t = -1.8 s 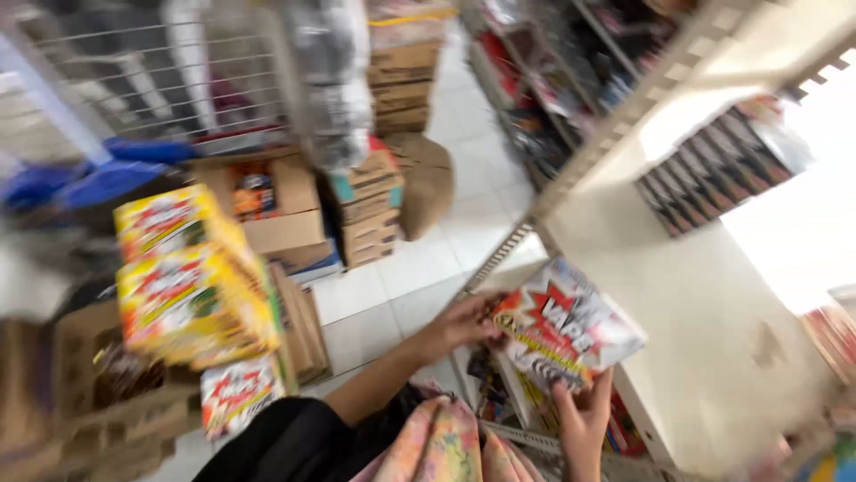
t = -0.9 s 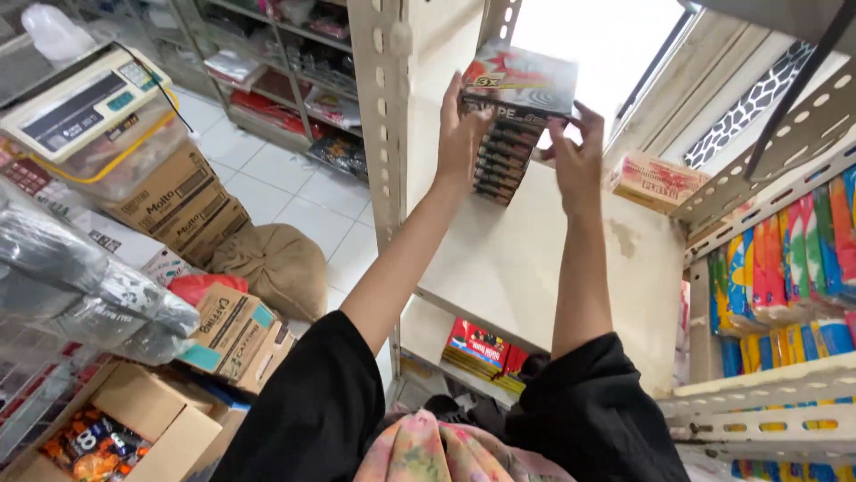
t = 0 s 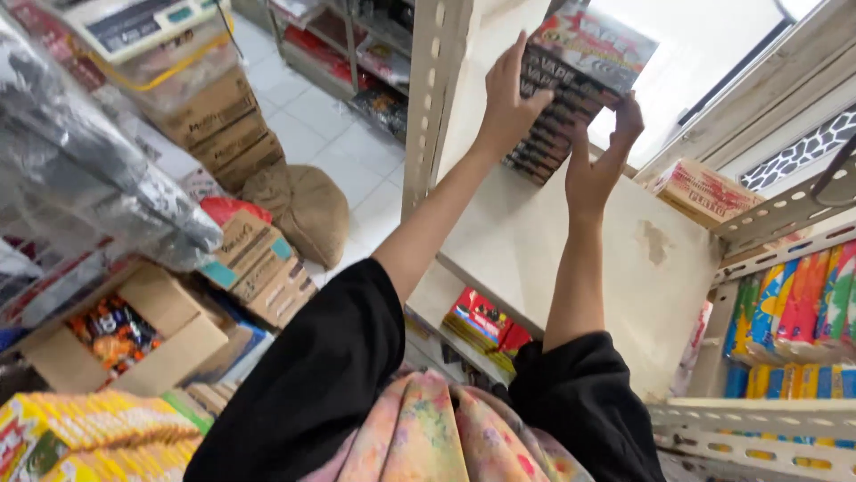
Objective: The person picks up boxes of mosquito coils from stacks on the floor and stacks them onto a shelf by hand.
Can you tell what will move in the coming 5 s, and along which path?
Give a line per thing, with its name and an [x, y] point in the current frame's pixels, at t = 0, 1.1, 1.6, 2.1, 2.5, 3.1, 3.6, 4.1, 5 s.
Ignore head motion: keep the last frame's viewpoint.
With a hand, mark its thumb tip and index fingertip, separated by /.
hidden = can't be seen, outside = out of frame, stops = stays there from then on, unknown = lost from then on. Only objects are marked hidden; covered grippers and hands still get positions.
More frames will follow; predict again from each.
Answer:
left hand: [543, 101]/[518, 36] outside outside outside outside outside outside outside outside
right hand: [576, 126]/[624, 92] [315, 466]/[299, 454] outside outside outside outside outside outside outside

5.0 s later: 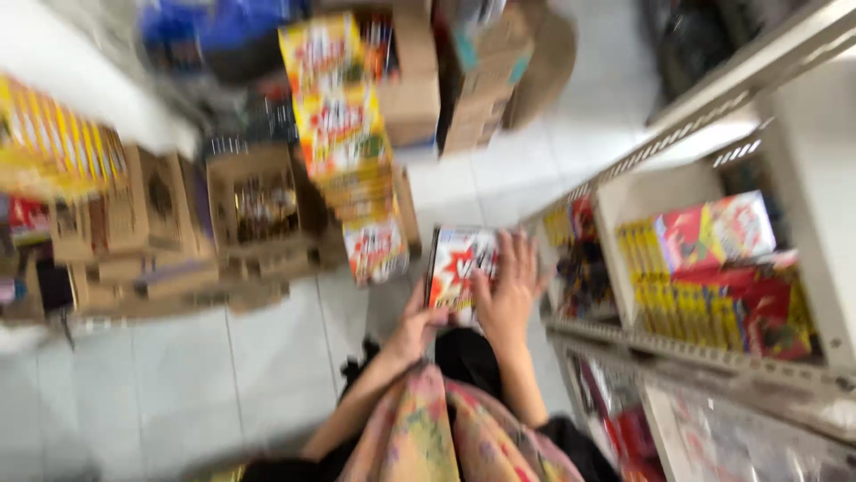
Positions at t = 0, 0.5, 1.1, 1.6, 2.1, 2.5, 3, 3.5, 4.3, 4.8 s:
silver VAPE mosquito coil box: [464, 269] [600, 263] outside outside outside outside hidden hidden hidden hidden
silver VAPE mosquito coil box: [376, 249] [376, 249] [376, 249] [376, 249] [376, 249] [376, 249] [376, 249] [376, 249] [326, 291] [325, 289]
left hand: [442, 312]/[442, 276] [535, 277]/[544, 249] [813, 207]/[840, 171] outside outside [830, 193]/outside [428, 304]/[416, 287] [316, 352]/[308, 340] [347, 322]/[336, 311] [334, 302]/[324, 298]
right hand: [475, 270]/[506, 234] [621, 353]/[662, 308] [830, 282]/outside outside outside outside [441, 300]/[426, 284] [332, 345]/[319, 328] [384, 327]/[403, 302] [375, 295]/[376, 292]

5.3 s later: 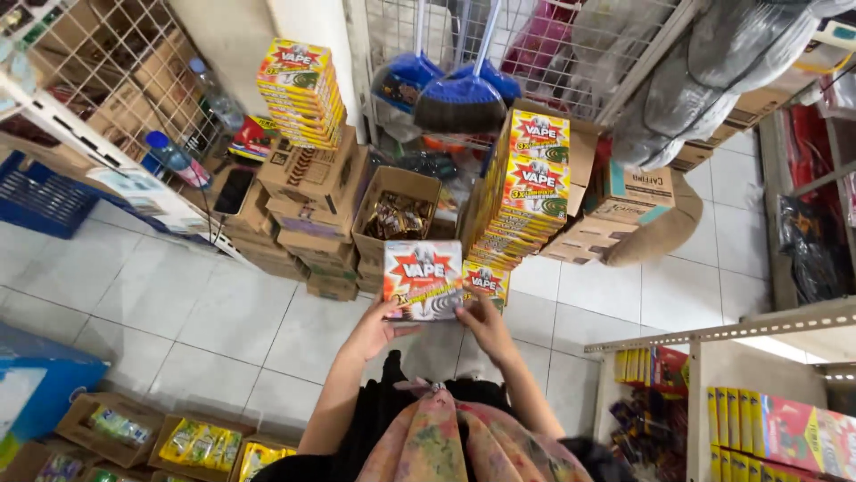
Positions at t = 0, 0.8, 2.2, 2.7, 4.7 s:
silver VAPE mosquito coil box: [423, 280] [454, 342] [567, 412] [796, 435] hidden
left hand: [393, 298]/[398, 281] [412, 351]/[421, 319] [525, 413]/[524, 380] [715, 415]/[715, 379] [699, 311]/[714, 277]
right hand: [458, 312]/[463, 287] [387, 365]/[390, 321] [585, 454]/[595, 419] outside unknown

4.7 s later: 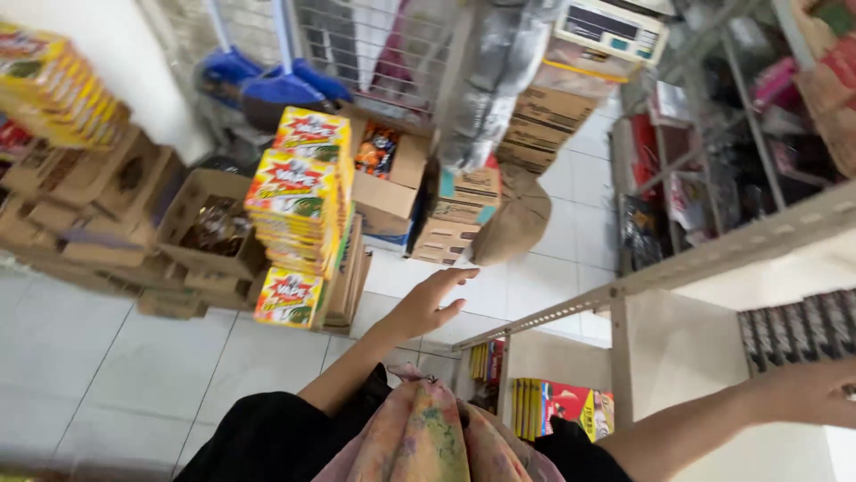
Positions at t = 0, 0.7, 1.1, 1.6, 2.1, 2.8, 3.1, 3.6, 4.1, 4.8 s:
yellow VAPE mosquito coil box: [289, 297] [289, 297] [299, 300] [298, 301] [288, 292] [309, 292] [318, 298] [384, 325] [414, 379] [697, 386]
left hand: [463, 306]/[475, 273] [264, 325]/[264, 306] [275, 323]/[277, 309] [286, 323]/[279, 303] [273, 300]/[274, 293] [278, 308]/[298, 277] [293, 303]/[318, 283] [347, 317]/[375, 304] [377, 364]/[396, 348] [644, 362]/[674, 327]

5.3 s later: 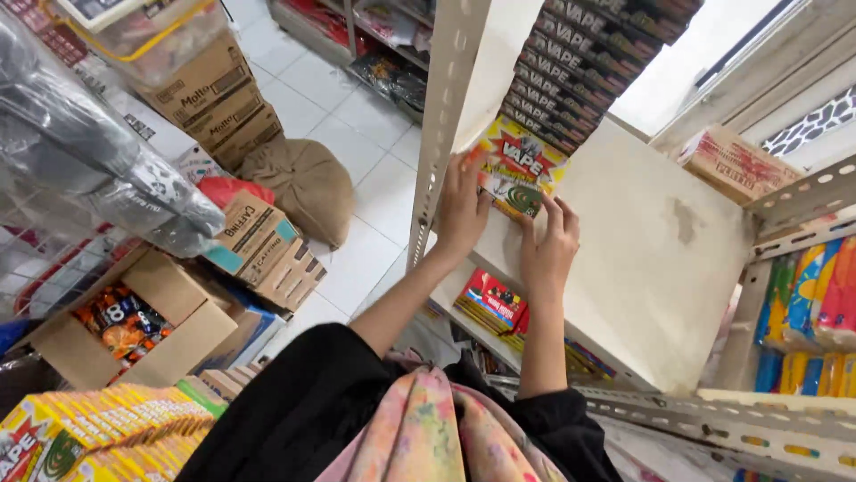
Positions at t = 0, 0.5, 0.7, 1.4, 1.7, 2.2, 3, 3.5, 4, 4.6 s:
yellow VAPE mosquito coil box: [518, 165] [521, 194] stops
yellow VAPE mosquito coil box: outside outside outside outside outside outside outside outside outside [517, 334]
left hand: [484, 193]/[484, 156] [480, 286]/[487, 283] [399, 384]/[406, 377] outside outside outside outside outside outside [463, 337]/[454, 277]
right hand: [528, 218]/[544, 198] [544, 238]/[551, 230] [534, 237]/[533, 230] outside outside outside outside outside [257, 416]/[260, 359] [548, 368]/[588, 294]

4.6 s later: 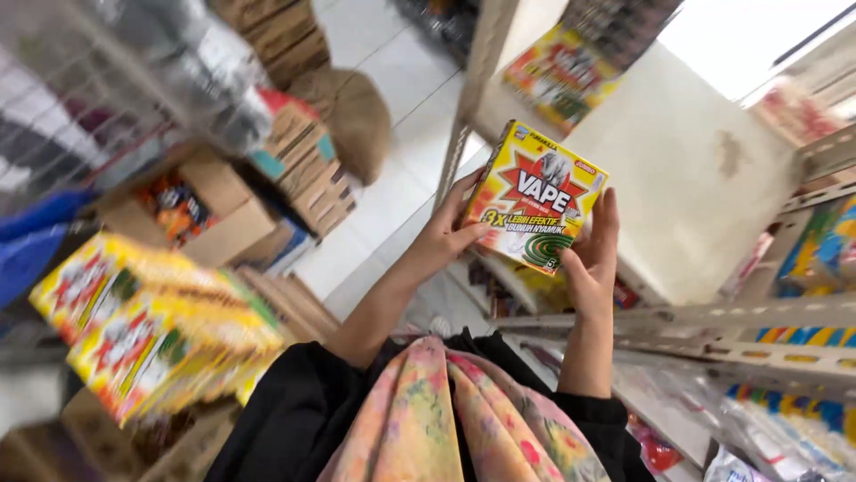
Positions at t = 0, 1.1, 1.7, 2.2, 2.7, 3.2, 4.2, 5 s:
yellow VAPE mosquito coil box: [535, 197] [589, 44] [544, 78] stops
yellow VAPE mosquito coil box: [255, 385] [255, 385] [255, 385] [288, 402] [291, 415] [277, 406] [322, 349] [528, 137]
left hand: [483, 229]/[478, 176] [542, 92]/[514, 50] [373, 282]/[374, 262] [295, 429]/[292, 424] [295, 429]/[286, 425] [273, 428]/[263, 423] [314, 385]/[297, 340] [472, 184]/[467, 138]
right hand: [561, 250]/[606, 189] [569, 116]/[586, 93] [420, 245]/[415, 229] [330, 406]/[322, 393] [311, 419]/[324, 395] [314, 413]/[319, 397] [387, 307]/[390, 280] [560, 159]/[580, 139]

